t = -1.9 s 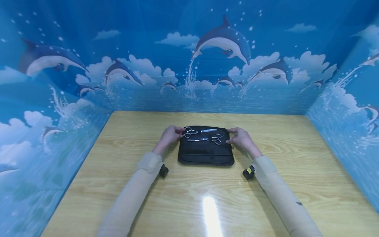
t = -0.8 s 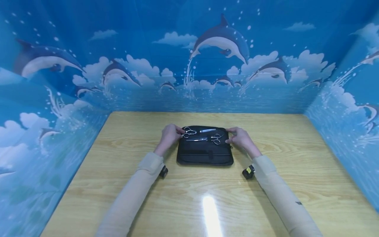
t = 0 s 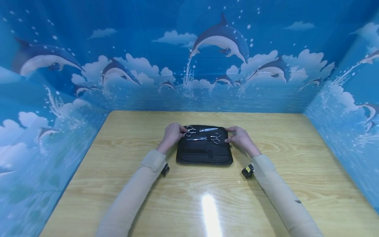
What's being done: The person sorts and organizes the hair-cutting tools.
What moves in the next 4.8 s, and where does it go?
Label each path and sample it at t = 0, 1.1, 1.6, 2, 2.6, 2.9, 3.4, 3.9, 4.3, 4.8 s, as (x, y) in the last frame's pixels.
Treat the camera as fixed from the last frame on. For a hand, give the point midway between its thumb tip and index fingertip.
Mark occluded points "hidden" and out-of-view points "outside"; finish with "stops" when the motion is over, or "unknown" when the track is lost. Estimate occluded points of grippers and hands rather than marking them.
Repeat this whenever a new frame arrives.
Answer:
left hand: (186, 133) (186, 133) (181, 130) (182, 130) (180, 128) (180, 127) (179, 130) (179, 128) stops
right hand: (226, 135) (226, 135) (226, 134) (225, 135) (225, 135) (224, 133) (221, 130) (224, 129) (225, 128) (227, 124)

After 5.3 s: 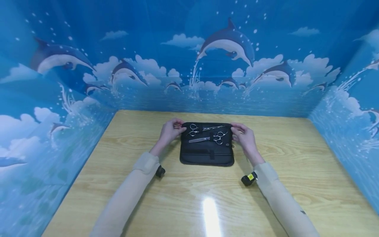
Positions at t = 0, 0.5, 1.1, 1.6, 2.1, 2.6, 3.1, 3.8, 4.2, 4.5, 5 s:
black zippered tool case: (207, 144) (207, 145) (207, 147) (207, 150) (207, 152) stops
left hand: (184, 126) (186, 125) (186, 131) (185, 137) (185, 145) (184, 152) (184, 159) (192, 150) (209, 152) stops
right hand: (232, 126) (232, 127) (232, 131) (232, 137) (232, 144) (232, 149) (230, 153) (234, 145) (234, 147) stops

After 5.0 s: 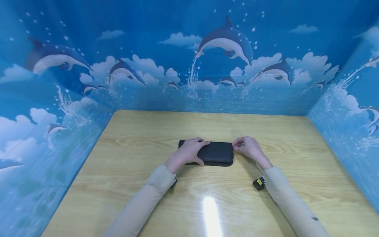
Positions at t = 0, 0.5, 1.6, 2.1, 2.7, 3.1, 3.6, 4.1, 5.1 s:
right hand: (233, 148) (234, 149) (235, 152) (236, 155) (235, 161) (235, 163) (233, 165) (232, 165) (226, 168)

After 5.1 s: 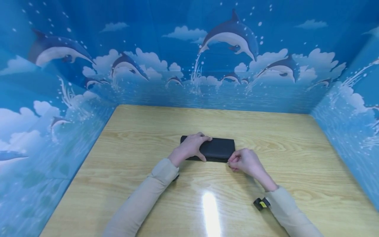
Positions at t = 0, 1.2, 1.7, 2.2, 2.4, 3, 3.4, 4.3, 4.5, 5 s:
right hand: (229, 165) (221, 164) (220, 164) (217, 164) (217, 164) (214, 163) (212, 162) (212, 160) (213, 158) (212, 156)

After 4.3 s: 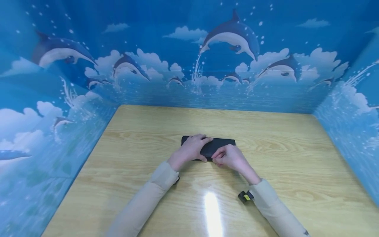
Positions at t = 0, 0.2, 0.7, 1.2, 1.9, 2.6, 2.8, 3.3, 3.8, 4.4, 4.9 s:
left hand: (210, 150) (212, 151) (213, 158) (208, 158) (206, 161) (203, 161) (202, 161) (201, 161) (197, 161) stops
right hand: (213, 160) (213, 158) (213, 156) (220, 151) (223, 149) stops

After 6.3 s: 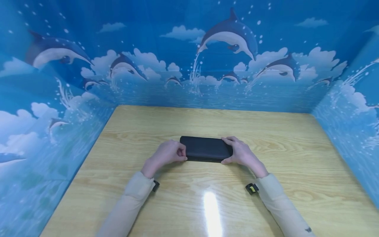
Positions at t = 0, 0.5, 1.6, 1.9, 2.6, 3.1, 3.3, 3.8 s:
left hand: (184, 160) (180, 158) (176, 155) (176, 154) (173, 150) (174, 147) (175, 145) (175, 143)

